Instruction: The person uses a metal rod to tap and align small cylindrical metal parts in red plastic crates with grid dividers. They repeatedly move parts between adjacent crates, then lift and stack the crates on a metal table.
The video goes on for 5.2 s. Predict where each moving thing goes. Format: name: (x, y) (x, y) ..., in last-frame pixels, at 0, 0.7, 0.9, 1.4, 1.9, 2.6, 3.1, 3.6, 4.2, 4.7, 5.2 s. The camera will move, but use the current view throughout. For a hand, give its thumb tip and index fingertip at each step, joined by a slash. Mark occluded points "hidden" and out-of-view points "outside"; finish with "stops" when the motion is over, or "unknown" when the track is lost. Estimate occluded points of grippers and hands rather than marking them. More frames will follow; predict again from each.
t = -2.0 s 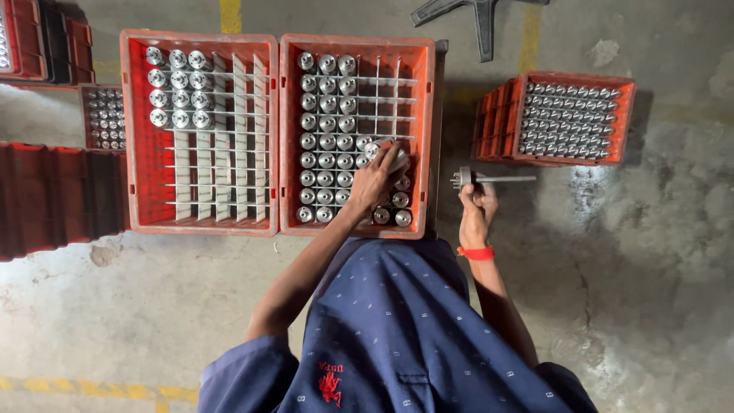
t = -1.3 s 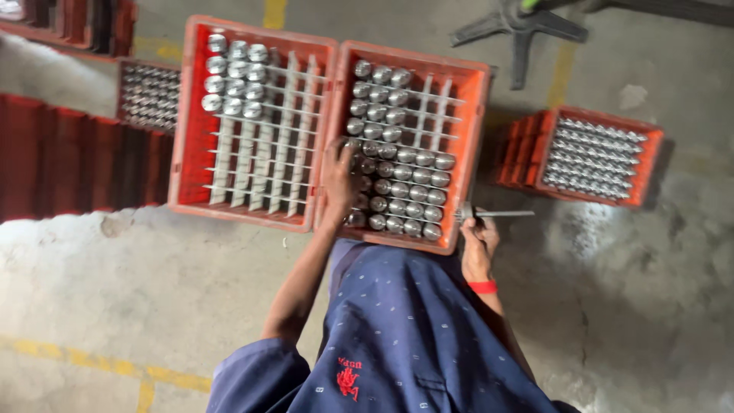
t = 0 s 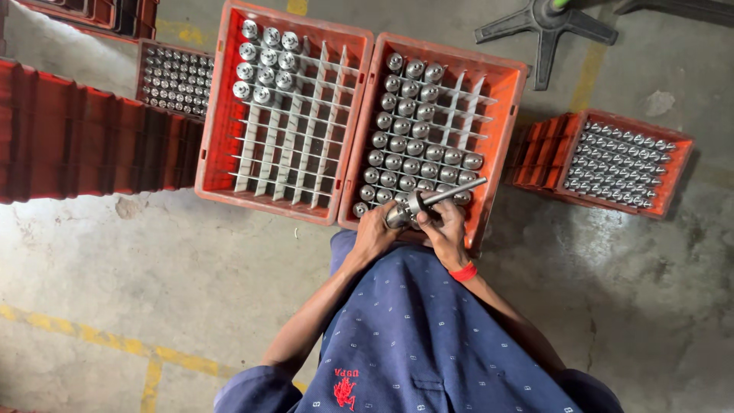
metal rod tool with pronged round head: (436, 197) (496, 196) (498, 203) (480, 212) (465, 212) (447, 208) (472, 209) (500, 208) (479, 207) (446, 199) (439, 214)
shiny metal cylinder: (398, 216) (416, 176) (432, 133) (440, 133) stops
shiny metal cylinder: (262, 95) (262, 95) (262, 95) (264, 94) (250, 102) (411, 224) (436, 220) (453, 138) (460, 136) stops
shiny metal cylinder: (242, 89) (242, 89) (242, 89) (242, 89) (242, 89) (242, 89) (242, 89) (242, 89) (246, 88) (294, 150) (408, 226)
left hand: (404, 227)/(398, 207) (421, 185)/(409, 161) (419, 142)/(434, 116) (298, 115)/(292, 88) (274, 110)/(250, 94) (419, 238)/(416, 218) (442, 237)/(434, 212) (433, 155)/(455, 131) (258, 84)/(242, 65) (320, 151)/(315, 146) (416, 238)/(413, 221)
right hand: (417, 214)/(422, 194) (472, 207)/(481, 192) (477, 210)/(486, 197) (463, 220)/(470, 206) (447, 220)/(453, 208) (429, 225)/(432, 204) (457, 222)/(461, 206) (479, 214)/(486, 202) (462, 214)/(467, 202) (429, 213)/(433, 198) (423, 234)/(427, 211)

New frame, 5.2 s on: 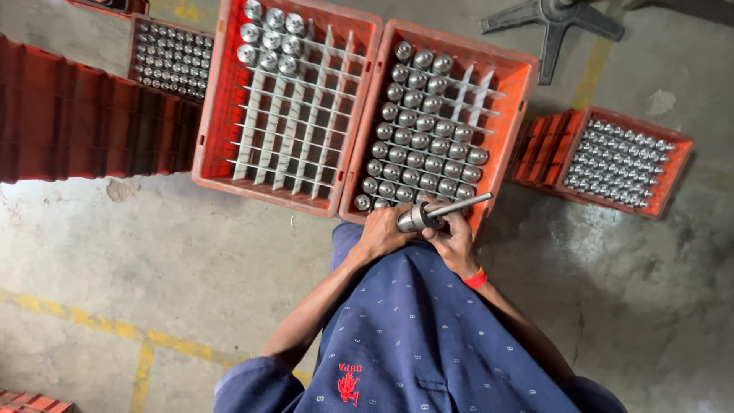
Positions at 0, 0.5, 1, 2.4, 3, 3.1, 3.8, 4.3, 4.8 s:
metal rod tool with pronged round head: (440, 210) (510, 205) (497, 217) (433, 204) (508, 201) (500, 205) (482, 211) (463, 205) (438, 201)
shiny metal cylinder: (408, 221) (456, 152) (486, 137) stops
shiny metal cylinder: (288, 64) (288, 64) (288, 64) (399, 216) (436, 114) (446, 109) (453, 107) stops
shiny metal cylinder: (267, 59) (267, 59) (267, 59) (267, 59) (267, 59) (267, 59) (274, 57) (280, 104) (403, 214)
left hand: (415, 233)/(412, 216) (457, 166)/(455, 134) (367, 108)/(357, 82) (405, 228)/(403, 209) (437, 126)/(434, 93) (439, 117)/(450, 86) (294, 63)/(270, 40) (317, 107)/(305, 92) (408, 227)/(409, 206)
right hand: (423, 230)/(428, 206) (493, 209)/(496, 197) (477, 224)/(485, 207) (415, 224)/(419, 201) (489, 209)/(495, 195) (483, 212)/(486, 199) (465, 216)/(470, 202) (448, 214)/(453, 198) (421, 220)/(425, 198)

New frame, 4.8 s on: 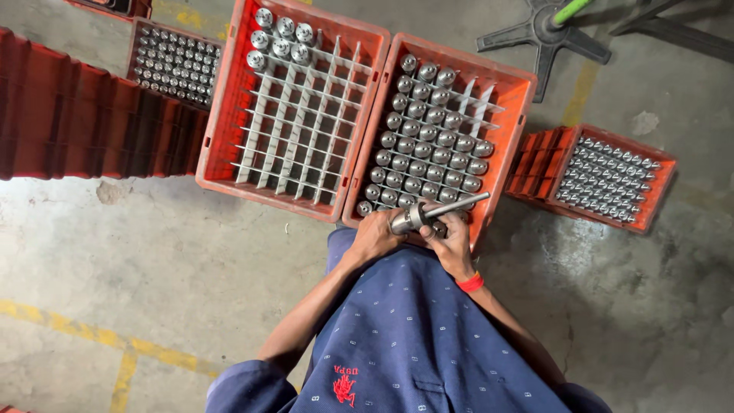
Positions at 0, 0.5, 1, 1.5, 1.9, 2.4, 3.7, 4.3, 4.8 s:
metal rod tool with pronged round head: (437, 211) (513, 200) (498, 224) (484, 226) (466, 222) (433, 203) (491, 231) (475, 232) (437, 193)
shiny metal cylinder: (403, 223) (433, 163) (473, 126) stops
shiny metal cylinder: (256, 60) (256, 60) (256, 60) (260, 60) (262, 93) (398, 219) (483, 133) stops
shiny metal cylinder: (300, 53) (300, 53) (300, 53) (300, 53) (300, 53) (300, 53) (303, 52) (293, 65) (399, 208)
left hand: (406, 236)/(407, 216) (419, 165)/(417, 151) (425, 119)/(432, 111) (270, 70)/(253, 45) (253, 115)/(257, 92) (401, 233)/(398, 217) (325, 81)/(309, 44) (315, 85)/(292, 63) (400, 219)/(396, 201)
right hand: (420, 229)/(424, 207) (490, 208)/(501, 193) (478, 231)/(486, 218) (466, 231)/(474, 219) (451, 229)/(458, 217) (416, 222)/(419, 201) (474, 236)/(481, 223) (459, 236)/(466, 224) (422, 208)/(426, 189)

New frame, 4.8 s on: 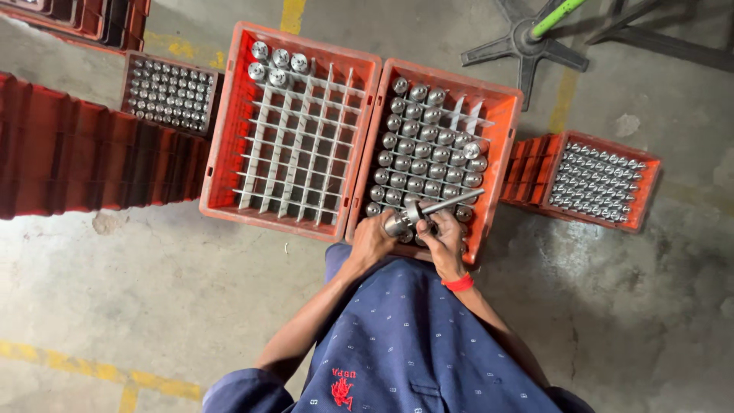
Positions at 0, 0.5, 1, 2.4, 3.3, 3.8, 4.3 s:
metal rod tool with pronged round head: (432, 208) (452, 215) (488, 221) (489, 234) (476, 243) (442, 207) (463, 215)
shiny metal cylinder: (473, 149) (473, 149) (473, 149) (458, 140) (484, 143) stops
shiny metal cylinder: (397, 225) (417, 232) (451, 126) (452, 117) stops
shiny metal cylinder: (278, 77) (278, 77) (278, 77) (278, 77) (280, 92) (401, 221) (420, 232)
left hand: (398, 236)/(393, 217) (422, 245)/(412, 221) (435, 125)/(450, 107) (462, 145)/(460, 122) (298, 111)/(278, 90) (405, 234)/(401, 217) (426, 250)/(423, 231)
right hand: (418, 223)/(422, 205) (443, 226)/(443, 211) (473, 226)/(473, 216) (476, 240)/(477, 229) (462, 247)/(467, 232) (426, 224)/(428, 206) (451, 230)/(452, 213)

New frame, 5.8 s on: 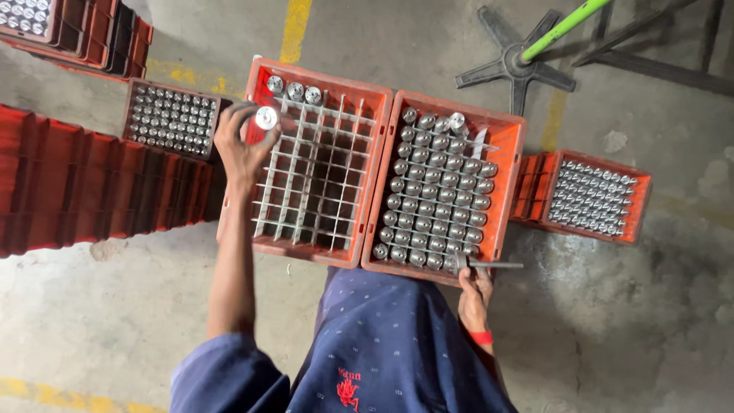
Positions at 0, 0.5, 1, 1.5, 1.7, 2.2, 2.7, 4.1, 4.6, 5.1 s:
metal rod tool with pronged round head: (476, 264) (445, 228) (473, 228) (487, 239) (483, 245) (478, 257) (455, 232) (492, 251) (481, 258) (449, 233)
shiny metal cylinder: (267, 118) (409, 249) (430, 239) (470, 148) stops
shiny metal cylinder: (313, 95) (313, 95) (313, 95) (313, 95) (313, 95) (315, 94) (384, 199) (476, 131) stops
shiny metal cylinder: (296, 91) (296, 91) (296, 91) (296, 91) (296, 91) (296, 91) (296, 91) (296, 91) (295, 87) (368, 184)
left hand: (276, 127)/(257, 108) (408, 258)/(406, 240) (434, 249)/(423, 228) (440, 157)/(460, 136) (380, 150)/(386, 123) (323, 91)/(300, 71) (394, 208)/(392, 200) (396, 139)/(397, 122) (306, 89)/(285, 73) (384, 192)/(375, 193)
right hand: (461, 268)/(466, 254) (431, 247)/(430, 225) (459, 240)/(461, 225) (472, 247)/(475, 234) (469, 252)/(469, 242) (464, 263)/(467, 251) (440, 245)/(444, 226) (480, 255)/(482, 242) (468, 260)/(470, 250) (434, 243)/(437, 230)

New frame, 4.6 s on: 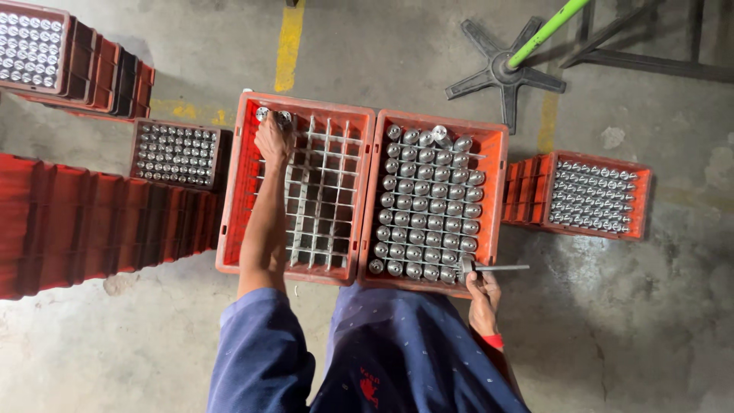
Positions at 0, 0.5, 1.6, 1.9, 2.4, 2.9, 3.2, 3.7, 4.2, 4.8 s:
metal rod tool with pronged round head: (482, 267) (446, 245) (536, 243) (517, 253) (492, 257) (485, 273) (463, 252) (445, 240) (437, 246) (510, 239)
shiny metal cylinder: (282, 118) (358, 204) (443, 201) (468, 161) stops
shiny metal cylinder: (263, 114) (263, 114) (263, 114) (263, 114) (263, 114) (259, 117) (289, 171) (374, 255) (410, 264) (430, 178)
left hand: (296, 118)/(275, 104) (378, 209)/(370, 211) (449, 211)/(435, 187) (455, 166)/(462, 146) (282, 138)/(254, 100) (277, 124)/(261, 104) (320, 175)/(301, 162) (407, 266)/(397, 258) (409, 271)/(405, 253) (438, 184)/(421, 158)
right hand: (469, 270)/(471, 260) (433, 256)/(435, 243) (518, 245)/(520, 237) (504, 254)/(507, 244) (480, 262)/(482, 249) (472, 276)/(478, 261) (450, 262)/(452, 248) (434, 260)/(435, 240) (426, 265)/(425, 243) (496, 245)/(495, 237)

